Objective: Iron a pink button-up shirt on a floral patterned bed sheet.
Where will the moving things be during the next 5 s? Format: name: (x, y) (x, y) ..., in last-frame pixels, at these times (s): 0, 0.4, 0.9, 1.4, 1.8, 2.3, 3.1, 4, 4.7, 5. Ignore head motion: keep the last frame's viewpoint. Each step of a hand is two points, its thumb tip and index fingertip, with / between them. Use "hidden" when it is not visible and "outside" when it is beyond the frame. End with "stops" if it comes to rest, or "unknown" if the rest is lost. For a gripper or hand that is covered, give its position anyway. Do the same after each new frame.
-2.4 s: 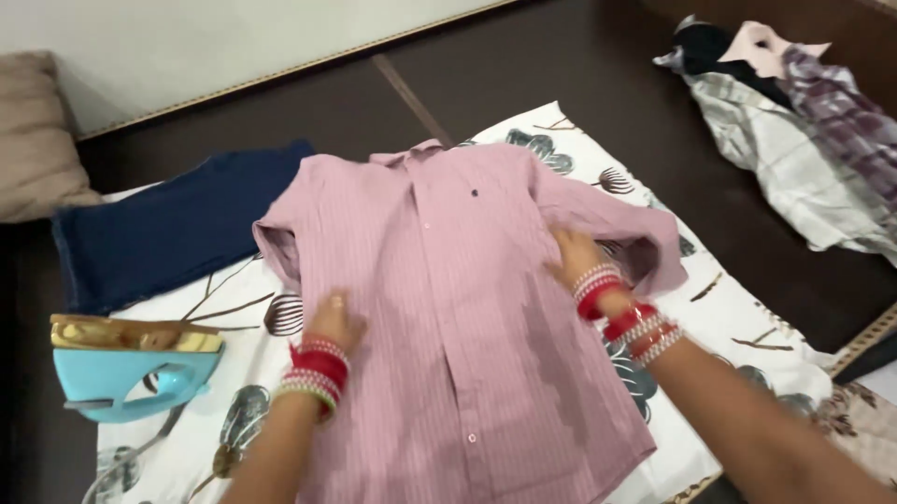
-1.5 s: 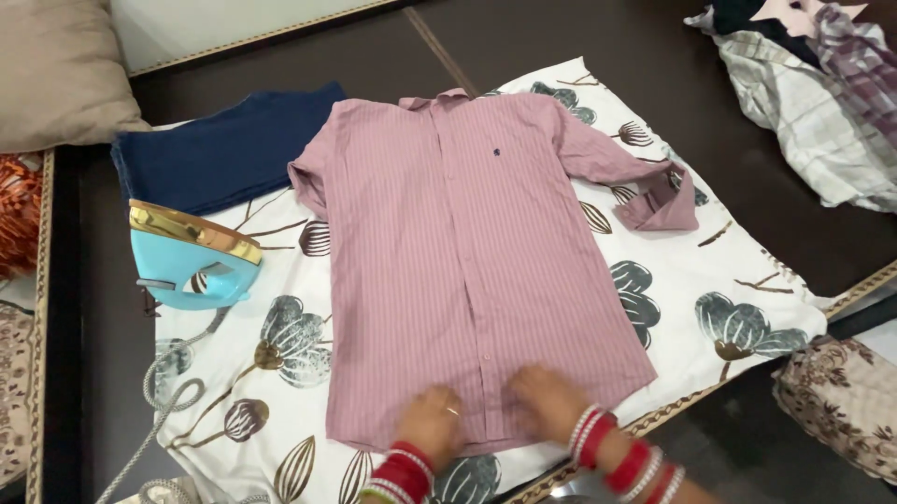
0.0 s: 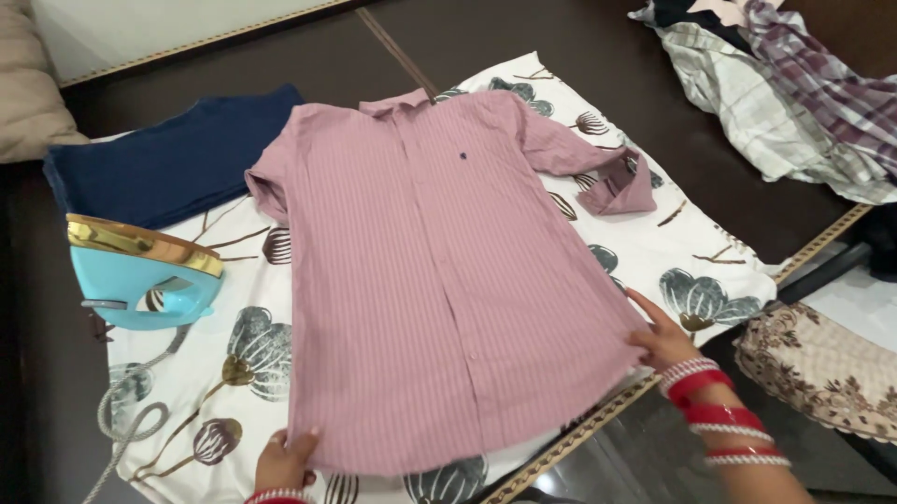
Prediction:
pink striped button-up shirt: (437, 273) (443, 281) (445, 255) (425, 245) (425, 245) (346, 156) (423, 230) (425, 241) (396, 219) (391, 218)
left hand: (316, 431)/(307, 436) (346, 455)/(320, 419) (411, 356)/(386, 324) (338, 341)/(311, 325) (285, 307)/(276, 309) (185, 167)/(182, 130) (343, 214)/(326, 197) (307, 307)/(275, 292) (283, 264)/(274, 259) (349, 275)/(332, 254)
right hand: (628, 340)/(630, 292) (606, 358)/(601, 314) (456, 416)/(443, 396) (368, 244)/(389, 219) (374, 232)/(386, 209) (376, 225)/(384, 207) (372, 235)/(376, 213) (363, 233)/(372, 207) (351, 260)/(359, 227) (348, 354)/(343, 317)

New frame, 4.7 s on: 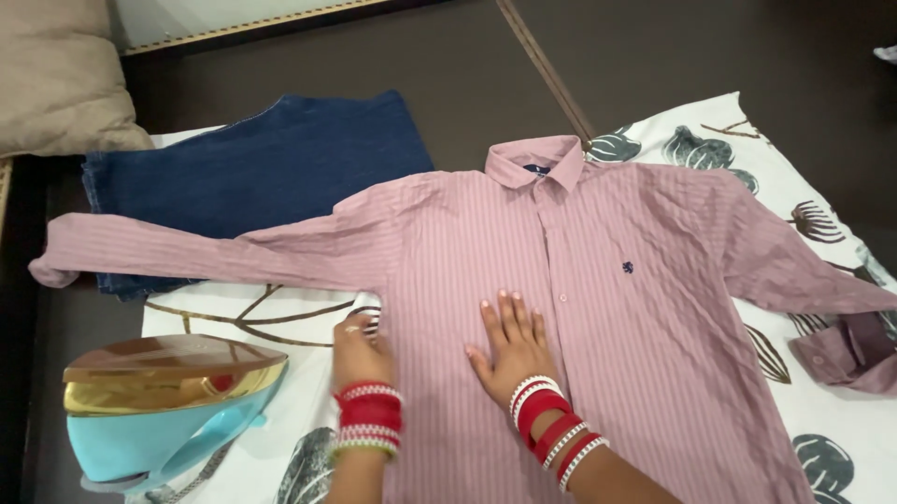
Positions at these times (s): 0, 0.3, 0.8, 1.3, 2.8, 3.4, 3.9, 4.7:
pink striped button-up shirt: (572, 343) (565, 339) (565, 339) (565, 339) (565, 339) (565, 339) (565, 339) (570, 300)
left hand: (379, 333)/(367, 321) (461, 360)/(441, 320) (442, 344)/(415, 306) (487, 338)/(434, 311) (599, 270)/(574, 230) (600, 264)/(574, 223) (595, 257)/(566, 220) (687, 324)/(656, 274)
right hand: (470, 348)/(487, 298) (447, 475)/(443, 412) (446, 292)/(459, 253) (549, 320)/(543, 298) (586, 226)/(579, 196) (652, 200)/(675, 175) (671, 285)/(696, 252) (738, 338)/(754, 317)

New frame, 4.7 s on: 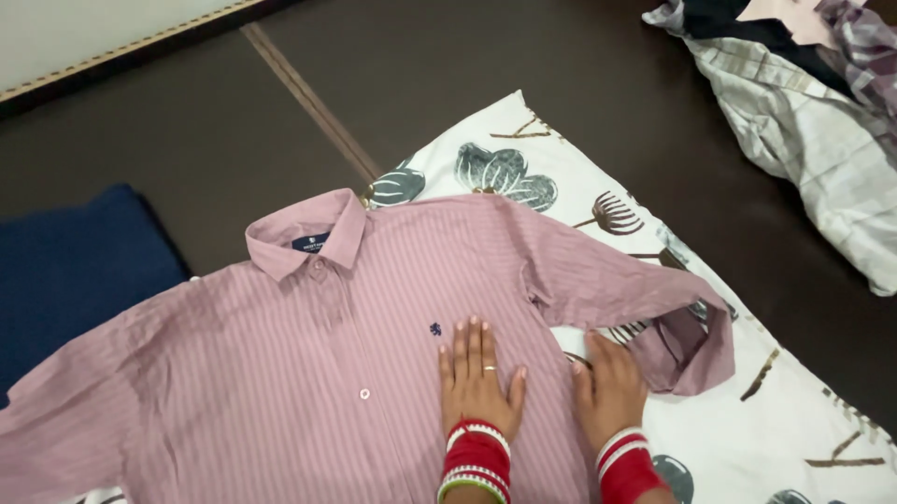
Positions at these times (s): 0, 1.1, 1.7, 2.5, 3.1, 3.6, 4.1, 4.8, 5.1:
pink striped button-up shirt: (371, 399) (403, 459) stops
left hand: (523, 370)/(481, 324) (487, 364)/(456, 328) (417, 379)/(381, 344) (417, 376)/(379, 340) (415, 371)/(379, 335) (412, 372)/(377, 336) (411, 372)/(379, 338) outside outside
right hand: (580, 367)/(592, 338) (500, 341)/(516, 299) (418, 353)/(403, 320) (431, 248)/(447, 212) (391, 277)/(406, 233) (475, 317)/(495, 271) (424, 355)/(430, 315) stops

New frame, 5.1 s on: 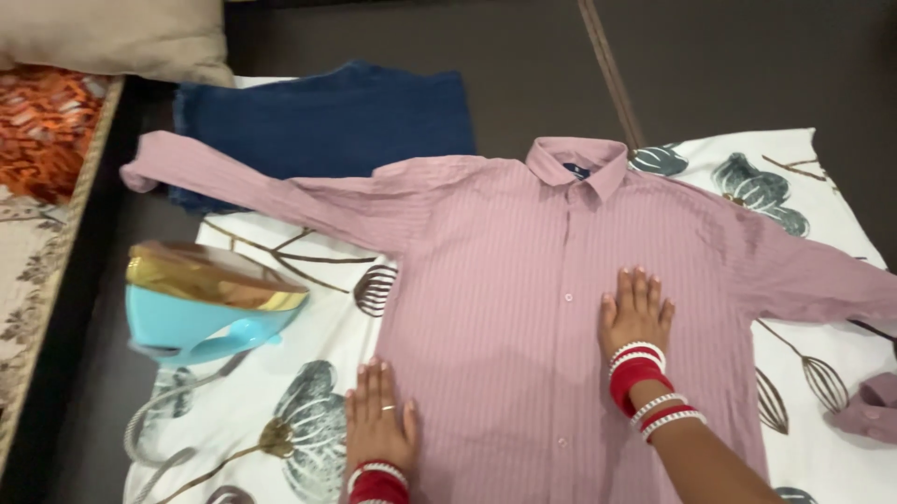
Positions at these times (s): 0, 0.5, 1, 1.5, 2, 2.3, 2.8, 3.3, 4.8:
turquoise corded iron with gold soleplate: (207, 302) (207, 302) (257, 281) (272, 380) outside outside (492, 305) (496, 368) (443, 361)
left hand: (408, 403)/(381, 362) (392, 457)/(375, 411) outside/(309, 466) outside/(286, 431) (389, 468)/(382, 423) (400, 438)/(392, 398) (389, 419)/(380, 381) (429, 351)/(423, 318) (378, 347)/(375, 352)
right hand: (607, 298)/(627, 270) (316, 386)/(314, 361) (205, 357)/(229, 331) (229, 323)/(254, 350) outside (460, 486)/(472, 484) (490, 263)/(507, 267) (487, 343)/(512, 346) (425, 347)/(436, 334)

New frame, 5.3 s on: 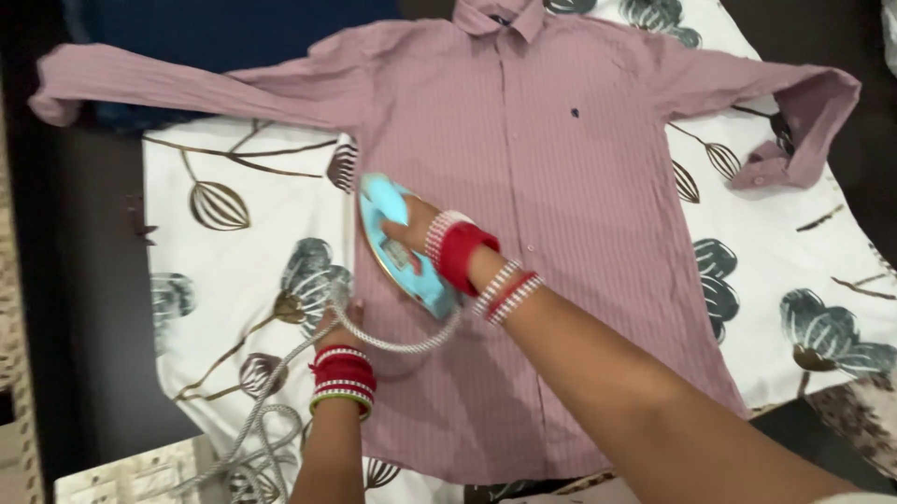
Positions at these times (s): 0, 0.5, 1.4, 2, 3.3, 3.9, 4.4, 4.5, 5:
pink striped button-up shirt: (521, 224) (521, 224) (521, 224) (521, 224) (532, 210) (531, 235) (530, 228) (551, 200) (551, 200)
turquoise corded iron with gold soleplate: (402, 245) (428, 381) (461, 320) (488, 288) (451, 419) (444, 411) (477, 378) (489, 356) (510, 330)
left hand: (355, 303)/(344, 301) (367, 384)/(365, 377) (403, 295)/(388, 265) (412, 299)/(388, 263) (364, 419)/(348, 418) (359, 419)/(356, 419) (353, 410)/(341, 409) (365, 377)/(345, 375) (419, 299)/(393, 269)
right hand: (381, 226)/(380, 223) (404, 380)/(408, 359) (454, 306)/(466, 304) (487, 265)/(498, 257) (475, 449)/(447, 417) (464, 441)/(443, 415) (476, 396)/(473, 352) (483, 367)/(487, 329) (496, 336)/(514, 310)

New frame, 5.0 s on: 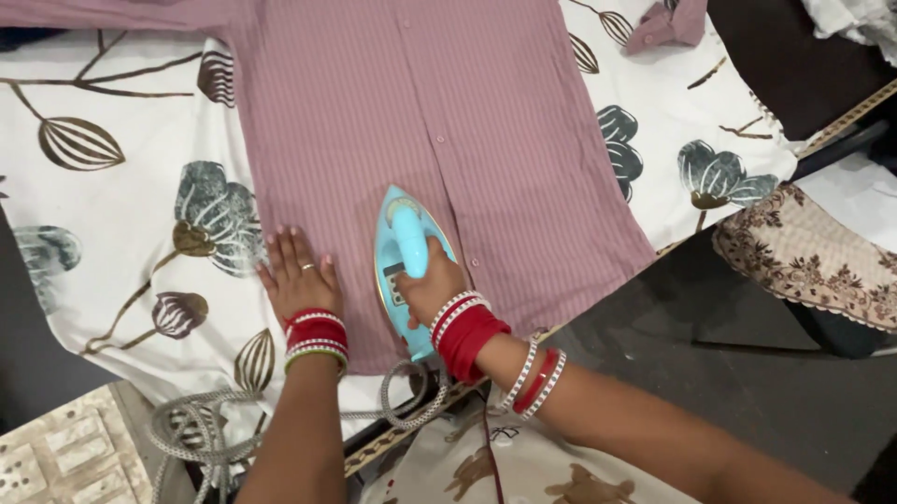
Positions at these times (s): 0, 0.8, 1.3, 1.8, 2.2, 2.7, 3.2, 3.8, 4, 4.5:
turquoise corded iron with gold soleplate: (415, 269) (390, 293) (343, 218) (351, 300) (363, 286) (448, 295) (564, 229) (518, 127) (527, 160) (523, 141)
left hand: (325, 256)/(291, 230) (295, 278)/(267, 256) (265, 286)/(272, 257) (249, 282)/(270, 255) (234, 296)/(269, 263) (257, 250)/(285, 232) (487, 210)/(474, 177) (477, 210)/(463, 174) (465, 201)/(446, 168) (470, 208)/(447, 176)
right hand: (399, 277)/(417, 249) (390, 305)/(380, 271) (334, 212)/(331, 192) (321, 304)/(337, 292) (336, 283)/(345, 268) (450, 294)/(439, 273) (573, 232)/(564, 213) (514, 114)/(511, 105) (528, 159)/(519, 151) (519, 132)/(518, 114)

